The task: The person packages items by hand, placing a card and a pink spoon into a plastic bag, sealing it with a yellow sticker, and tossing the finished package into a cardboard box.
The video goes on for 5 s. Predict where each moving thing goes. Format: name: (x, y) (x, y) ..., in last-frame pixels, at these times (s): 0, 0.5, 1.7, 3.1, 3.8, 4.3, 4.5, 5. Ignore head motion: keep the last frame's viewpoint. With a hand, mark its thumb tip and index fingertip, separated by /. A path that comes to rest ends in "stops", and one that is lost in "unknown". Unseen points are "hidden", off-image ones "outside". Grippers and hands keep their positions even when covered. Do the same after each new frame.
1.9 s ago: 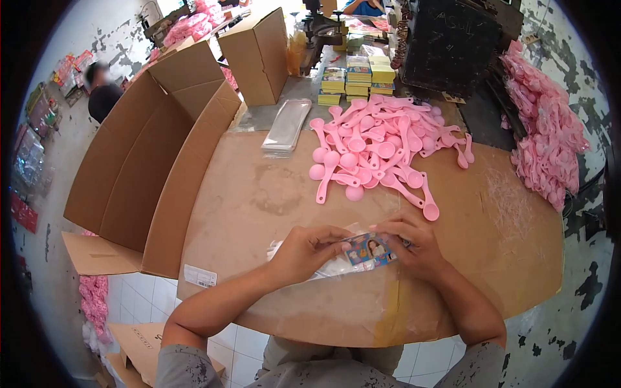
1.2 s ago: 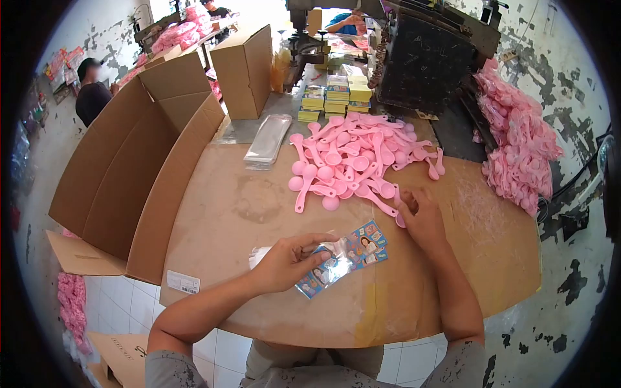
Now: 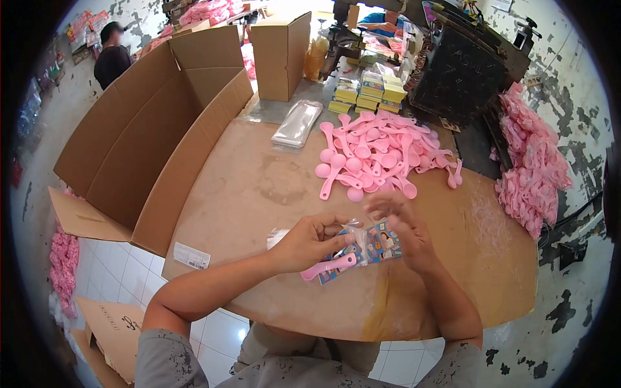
blue picture card with yellow back: (333, 267) hidden (349, 263) (362, 257) (342, 196) hidden hidden hidden
clear plastic bag: (334, 258) (365, 251) (351, 253) (362, 258) (342, 201) hidden hidden hidden
pink plastic spoon: (328, 267) (372, 253) (344, 282) (359, 280) (347, 231) hidden hidden hidden
left hand: (352, 239)/(361, 228) (357, 274)/(373, 234) (346, 236)/(356, 217) (350, 240)/(358, 231) (319, 200)/(324, 188) (344, 235)/(348, 209) (341, 240)/(343, 220) (336, 234)/(335, 225)
right hand: (378, 229)/(372, 211) (393, 244)/(392, 235) (506, 216)/(504, 208) (383, 241)/(378, 234) (407, 228)/(409, 198) (514, 220)/(511, 211) (512, 235)/(514, 228) (389, 243)/(382, 223)

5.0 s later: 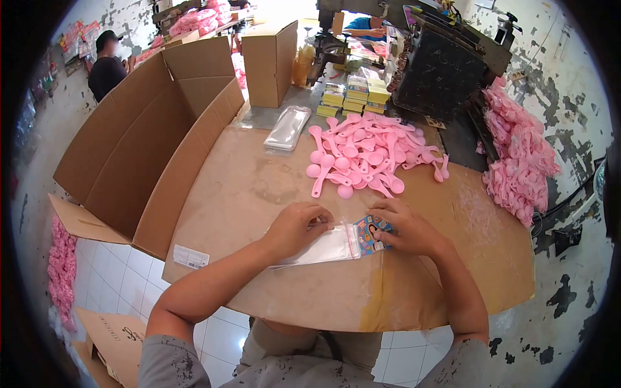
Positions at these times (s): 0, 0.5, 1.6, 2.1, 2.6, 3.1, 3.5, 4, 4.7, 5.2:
blue picture card with yellow back: (374, 233) (375, 217) (371, 224) (347, 230) (330, 243) (328, 240) (329, 241) (328, 248) (331, 274) (346, 252)
clear plastic bag: (318, 246) (320, 242) (317, 251) (322, 248) (327, 244) (326, 241) (325, 242) (331, 245) (325, 266) (329, 249)
pink plastic spoon: (381, 189) (381, 189) (381, 189) (381, 189) (381, 189) (386, 197) (384, 202) (368, 227) (333, 263) hidden
left hand: (328, 228)/(327, 219) (333, 233)/(334, 227) (338, 229)/(340, 205) (338, 230)/(342, 205) (340, 234)/(347, 216) (339, 230)/(343, 215) (341, 233)/(348, 215) (342, 237)/(349, 221) (343, 247)/(360, 233) (339, 243)/(352, 213)
right hand: (379, 235)/(371, 216) (386, 215)/(384, 207) (380, 220)/(377, 208) (361, 232)/(362, 218) (370, 233)/(369, 222) (400, 204)/(397, 197) (401, 204)/(397, 197) (390, 222)/(384, 214) (371, 245)/(362, 237) (367, 219)/(367, 209)

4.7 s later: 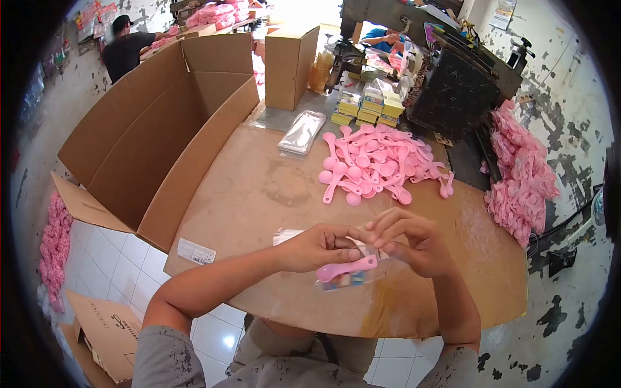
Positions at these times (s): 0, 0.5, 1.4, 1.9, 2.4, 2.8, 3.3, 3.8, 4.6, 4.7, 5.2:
blue picture card with yellow back: (344, 278) (363, 258) (349, 273) (358, 262) (359, 258) (363, 261) (361, 254) (289, 125) hidden hidden hidden
clear plastic bag: (349, 270) (362, 252) (353, 264) (358, 260) (359, 256) (363, 259) (361, 253) (289, 125) hidden hidden hidden
pink plastic spoon: (345, 268) hidden hidden hidden hidden hidden hidden (323, 124) hidden hidden hidden
blue picture card with yellow back: (388, 248) (388, 248) (388, 248) (388, 248) (388, 248) (388, 248) (388, 248) (388, 248) (391, 243) (394, 230) (384, 244)
clear plastic bag: hidden hidden hidden hidden hidden hidden hidden (323, 249) (327, 251) (329, 250) (325, 263)
left hand: (356, 253)/(372, 241) (354, 249)/(368, 221) (352, 245)/(367, 223) (355, 236)/(361, 227) (352, 232)/(356, 227) (352, 238)/(360, 230) (351, 233)/(358, 223) (275, 158)/(283, 136) (341, 236)/(341, 228) (345, 233)/(344, 224) (352, 246)/(356, 223)
right hand: (384, 253)/(378, 245) (384, 228)/(385, 219) (484, 225)/(485, 226) (469, 234)/(469, 224) (378, 238)/(373, 230) (387, 239)/(381, 237) (375, 252)/(371, 236) (398, 232)/(396, 219) (398, 243)/(398, 230) (402, 232)/(402, 220) (385, 240)/(385, 229)

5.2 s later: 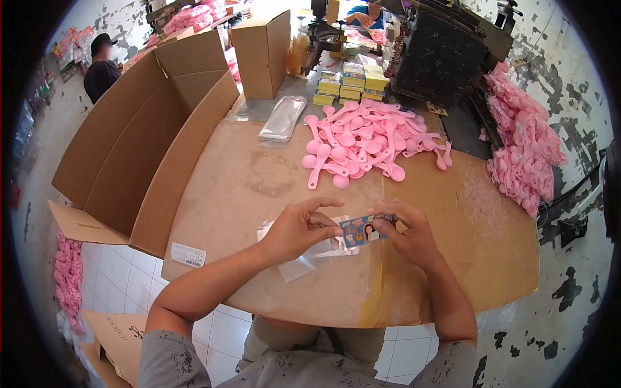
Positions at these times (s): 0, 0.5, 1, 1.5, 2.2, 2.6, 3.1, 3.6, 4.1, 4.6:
blue picture card with yellow back: (366, 230) (334, 248) (325, 242) (329, 245) (325, 249) (328, 249) (333, 249) (321, 262) (323, 252) (330, 252)
clear plastic bag: (310, 254) (320, 257) (318, 250) (322, 252) (324, 251) (344, 237) (337, 242) (325, 256) (326, 250) (332, 250)
pink plastic spoon: (390, 169) (390, 169) (391, 185) (374, 207) (325, 253) (346, 247) (325, 262) (305, 275) (313, 270) (319, 271)
left hand: (338, 233)/(341, 207) (341, 242)/(348, 212) (337, 232)/(343, 208) (342, 234)/(349, 214) (340, 233)/(351, 224) (335, 235)/(347, 202) (335, 232)/(345, 207) (333, 240)/(338, 204) stops
right hand: (374, 224)/(373, 212) (358, 237)/(356, 230) (396, 187)/(396, 176) (378, 204)/(386, 171) (370, 219)/(363, 205) (369, 223)/(369, 217) (355, 206)/(358, 197) (343, 214)/(342, 195) (484, 210)/(482, 203) (399, 224)/(396, 205)

